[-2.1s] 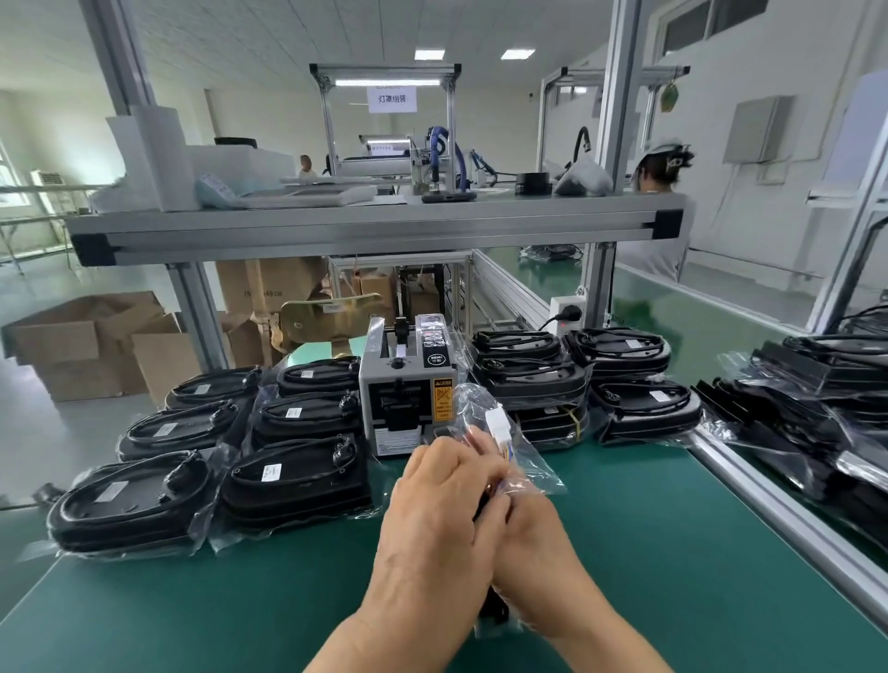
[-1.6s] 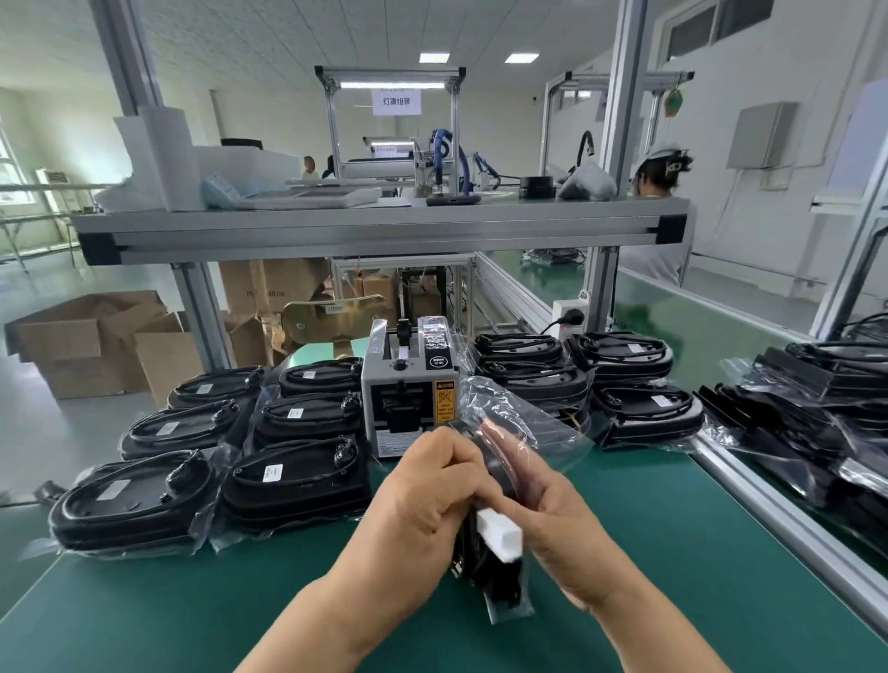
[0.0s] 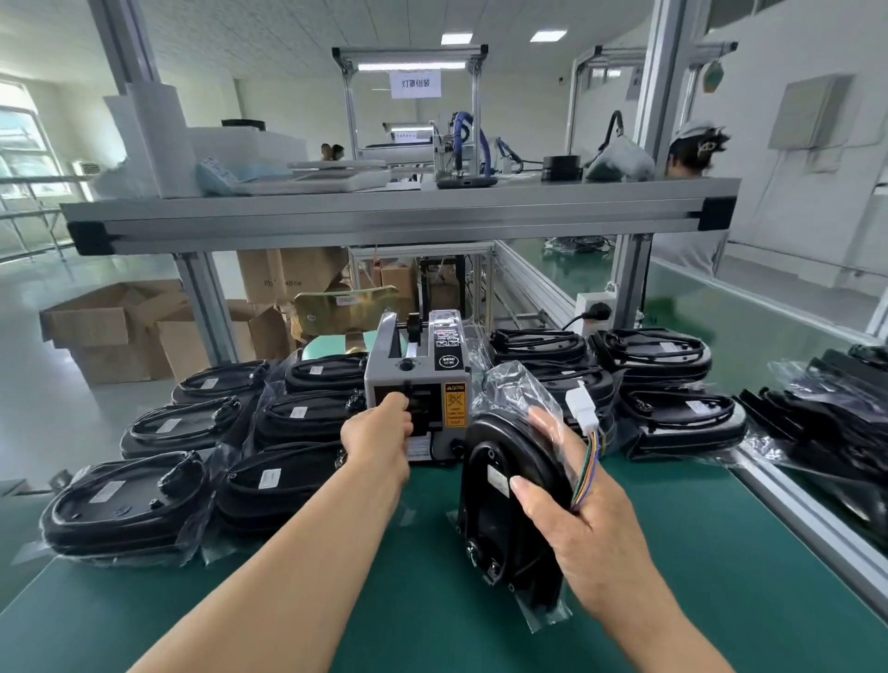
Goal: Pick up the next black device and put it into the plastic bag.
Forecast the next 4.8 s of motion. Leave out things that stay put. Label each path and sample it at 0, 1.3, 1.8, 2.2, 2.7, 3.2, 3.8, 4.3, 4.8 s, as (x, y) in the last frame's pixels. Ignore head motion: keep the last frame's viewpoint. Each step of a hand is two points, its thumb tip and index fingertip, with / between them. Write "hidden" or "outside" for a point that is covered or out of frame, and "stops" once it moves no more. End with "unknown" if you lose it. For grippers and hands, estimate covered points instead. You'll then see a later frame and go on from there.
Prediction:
black lamp device with cable and clear plastic wrap: (513, 502) (509, 524) (510, 527) (507, 532) (493, 527) (466, 514) (498, 545) (494, 538) (503, 538)
left hand: (407, 402)/(403, 404) (495, 427)/(492, 438) (495, 434)/(490, 444) (491, 442)/(476, 434) (488, 442)/(454, 434) (497, 562)/(459, 443) (505, 628)/(493, 518) (406, 407)/(408, 415) (424, 404)/(416, 410)
right hand: (510, 491)/(514, 422) (490, 510)/(491, 438) (488, 515)/(484, 443) (484, 520)/(484, 446) (478, 528)/(482, 447) (454, 656)/(491, 490) (494, 574)/(525, 492) (492, 572)/(529, 494) (494, 571)/(535, 496)

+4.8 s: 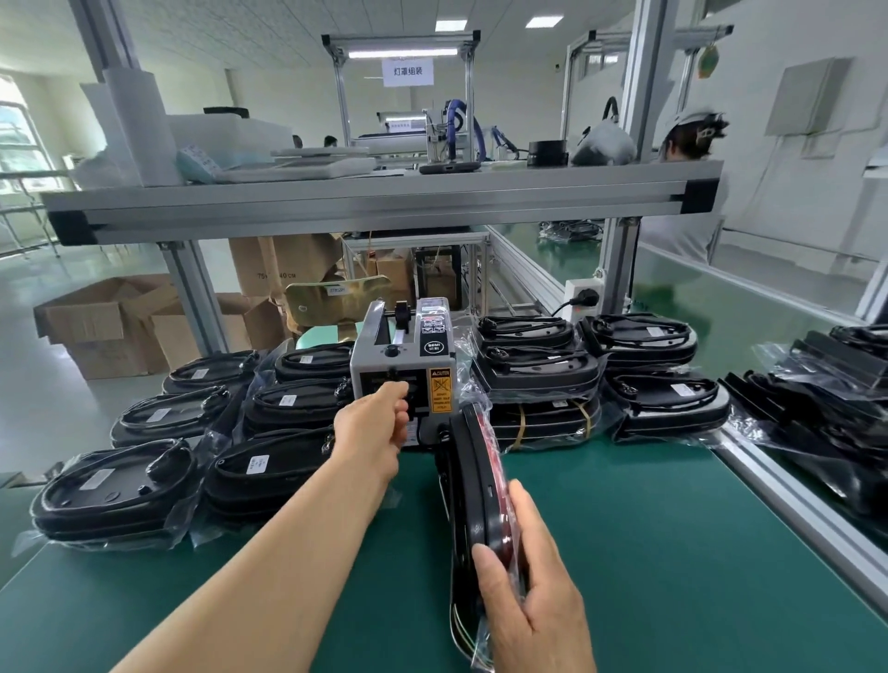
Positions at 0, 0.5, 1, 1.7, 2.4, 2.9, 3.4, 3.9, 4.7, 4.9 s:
left hand: (408, 390)/(399, 396) (487, 484)/(477, 492) (488, 481)/(477, 490) (484, 481)/(469, 492) (492, 486)/(474, 489) (491, 474)/(469, 465) (470, 483)/(469, 461) (456, 479)/(458, 462) (391, 393)/(396, 394) (400, 389)/(394, 391)
right hand: (472, 548)/(511, 475) (473, 555)/(501, 479) (472, 553)/(502, 476) (470, 556)/(499, 477) (474, 551)/(505, 475) (470, 556)/(501, 476) (469, 556)/(498, 478) (495, 477)/(483, 461) (458, 446)/(450, 429) (460, 445)/(458, 427)

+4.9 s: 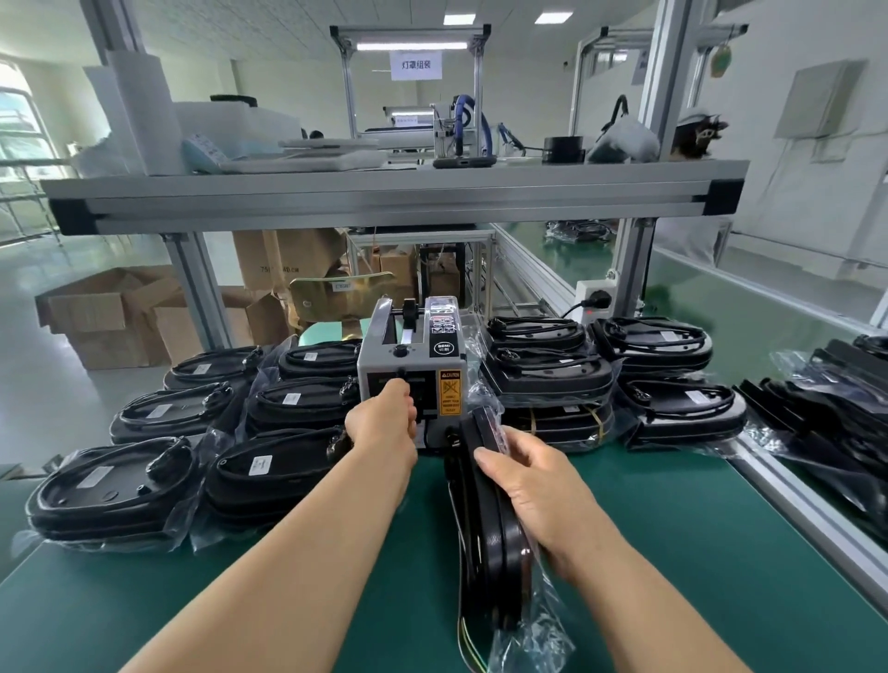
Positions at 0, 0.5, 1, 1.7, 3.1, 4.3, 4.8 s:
black lamp device with cable and clear plastic wrap: (490, 530) (490, 554) (492, 553) (492, 555) (506, 561) (500, 544) (509, 533)
left hand: (408, 390)/(402, 393) (466, 430)/(452, 442) (463, 430)/(457, 445) (465, 431)/(449, 432) (523, 524)/(519, 465) (488, 379)/(492, 379) (404, 400)/(409, 405)
right hand: (472, 452)/(470, 433) (465, 484)/(446, 461) (465, 481)/(450, 455) (466, 481)/(452, 455) (522, 524)/(519, 450) (568, 459)/(517, 442) (599, 465)/(545, 428)

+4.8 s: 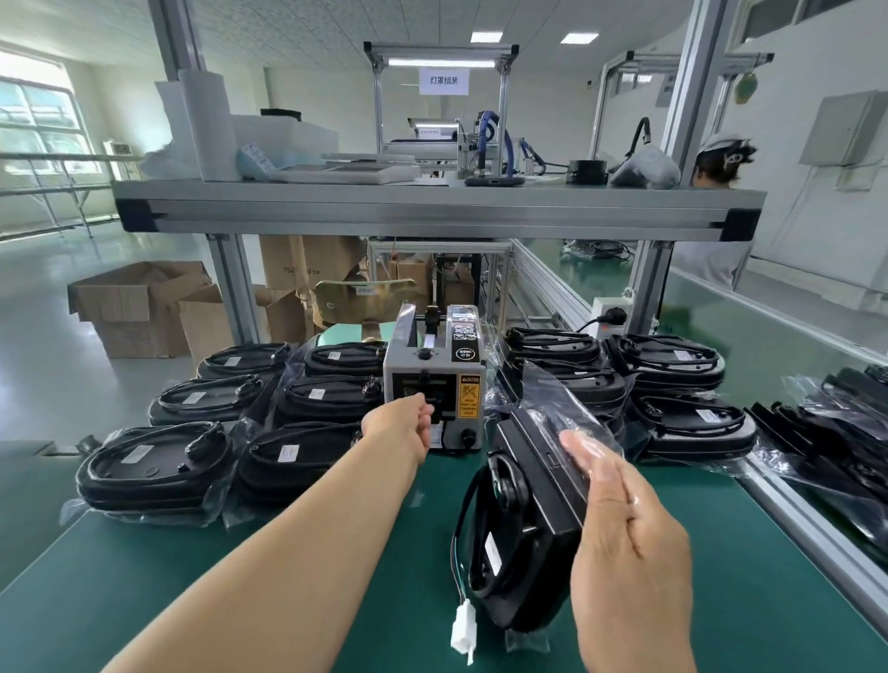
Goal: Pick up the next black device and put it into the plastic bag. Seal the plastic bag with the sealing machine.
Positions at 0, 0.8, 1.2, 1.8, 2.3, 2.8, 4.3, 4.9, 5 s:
black lamp device with cable and clear plastic wrap: (527, 520) (525, 534) (509, 536) (502, 535) (502, 539) (504, 534) (478, 541) (481, 535) (479, 531)
left hand: (424, 400)/(429, 406) (543, 454)/(520, 465) (524, 460)/(511, 471) (509, 450)/(504, 469) (507, 457)/(496, 476) (502, 450)/(490, 442) (486, 612)/(481, 515) (426, 427)/(432, 439) (413, 398)/(419, 409)
right hand: (613, 463)/(564, 428) (583, 471)/(546, 442) (571, 477)/(534, 446) (566, 479)/(528, 444) (556, 479)/(518, 447) (566, 480)/(526, 443) (433, 656)/(510, 497) (501, 558)/(510, 500) (501, 552)/(512, 496)

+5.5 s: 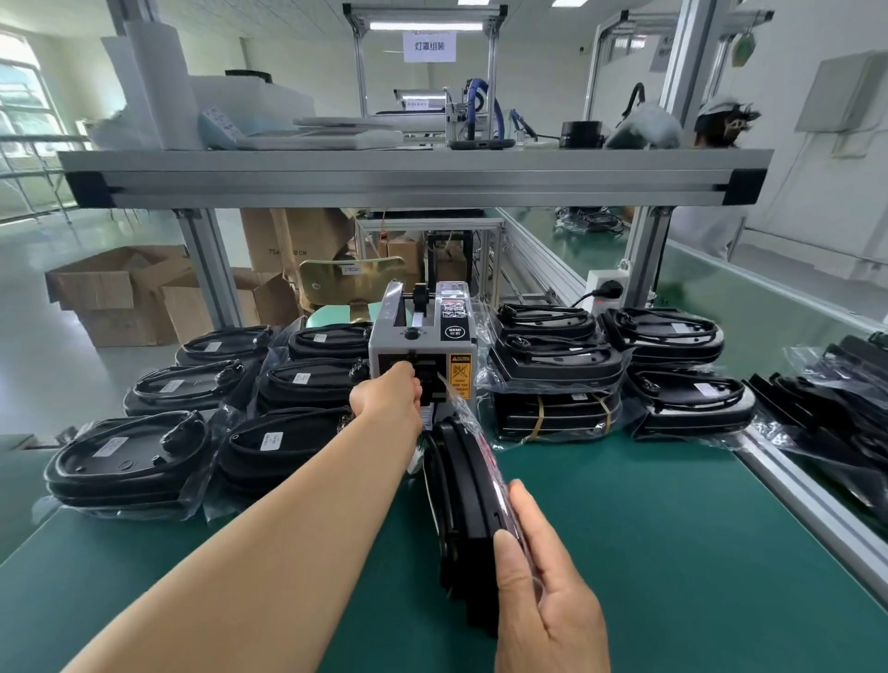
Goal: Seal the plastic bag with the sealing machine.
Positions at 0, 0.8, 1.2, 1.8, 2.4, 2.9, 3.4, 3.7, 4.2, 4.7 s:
black lamp device with cable and clear plastic wrap: (472, 520) (473, 532) (472, 533) (471, 535) (472, 535) (468, 529) (475, 536) (486, 532) (478, 522) (485, 519)
left hand: (409, 372)/(405, 375) (488, 519)/(471, 523) (494, 513)/(483, 520) (499, 518)/(484, 526) (494, 518)/(476, 528) (494, 486)/(467, 507) (499, 528)/(480, 506) (516, 534)/(491, 500) (403, 383)/(411, 387) (407, 371)/(403, 373)
right hand: (488, 537)/(502, 479) (499, 539)/(491, 485) (495, 540)/(491, 482) (498, 539)/(493, 483) (498, 538)/(495, 481) (493, 538)/(490, 482) (490, 512)/(495, 466) (456, 454)/(487, 447) (493, 426)/(485, 437) (502, 422)/(491, 436)

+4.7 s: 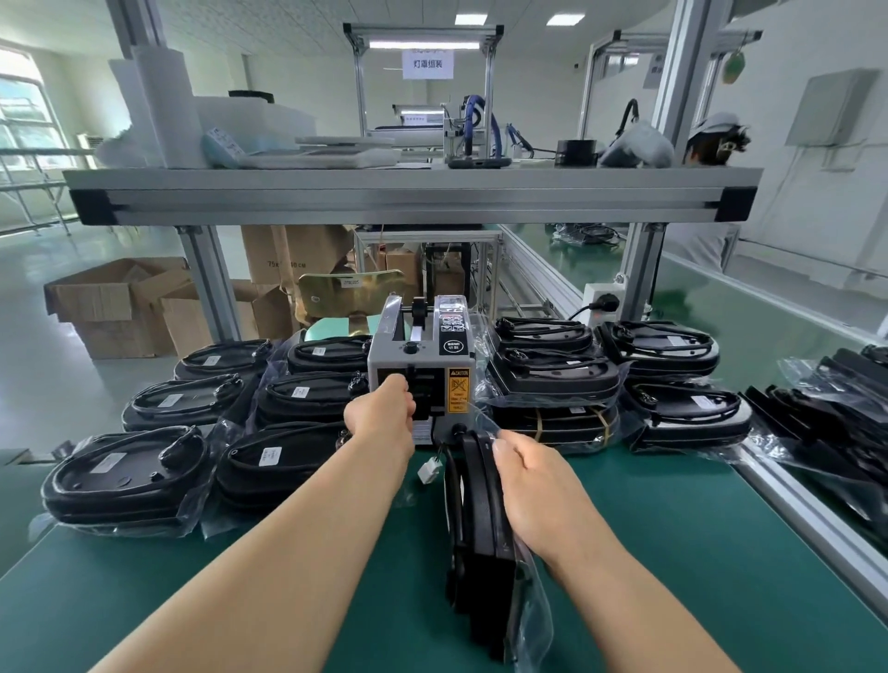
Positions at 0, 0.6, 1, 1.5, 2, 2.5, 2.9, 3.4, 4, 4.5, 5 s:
black lamp device with cable and clear plastic wrap: (484, 534) (483, 538) (483, 539) (484, 540) (482, 539) (481, 545) (510, 578) (343, 496) (253, 305) (308, 331) (311, 334)
left hand: (407, 385)/(403, 387) (478, 438)/(469, 444) (483, 442)/(481, 451) (485, 444)/(471, 447) (485, 424)/(472, 432) (471, 435)/(471, 426) (431, 465)/(418, 453) (253, 429)/(294, 434) (221, 311)/(225, 314) (282, 338)/(282, 342) (284, 351)/(252, 342)
right hand: (501, 436)/(490, 450) (505, 435)/(474, 453) (506, 440)/(473, 452) (504, 439)/(484, 450) (503, 442)/(473, 441) (432, 468)/(465, 456) (486, 501)/(467, 431) (457, 375)/(404, 402) (276, 341)/(326, 305) (315, 358)/(357, 329) (308, 367)/(335, 334)

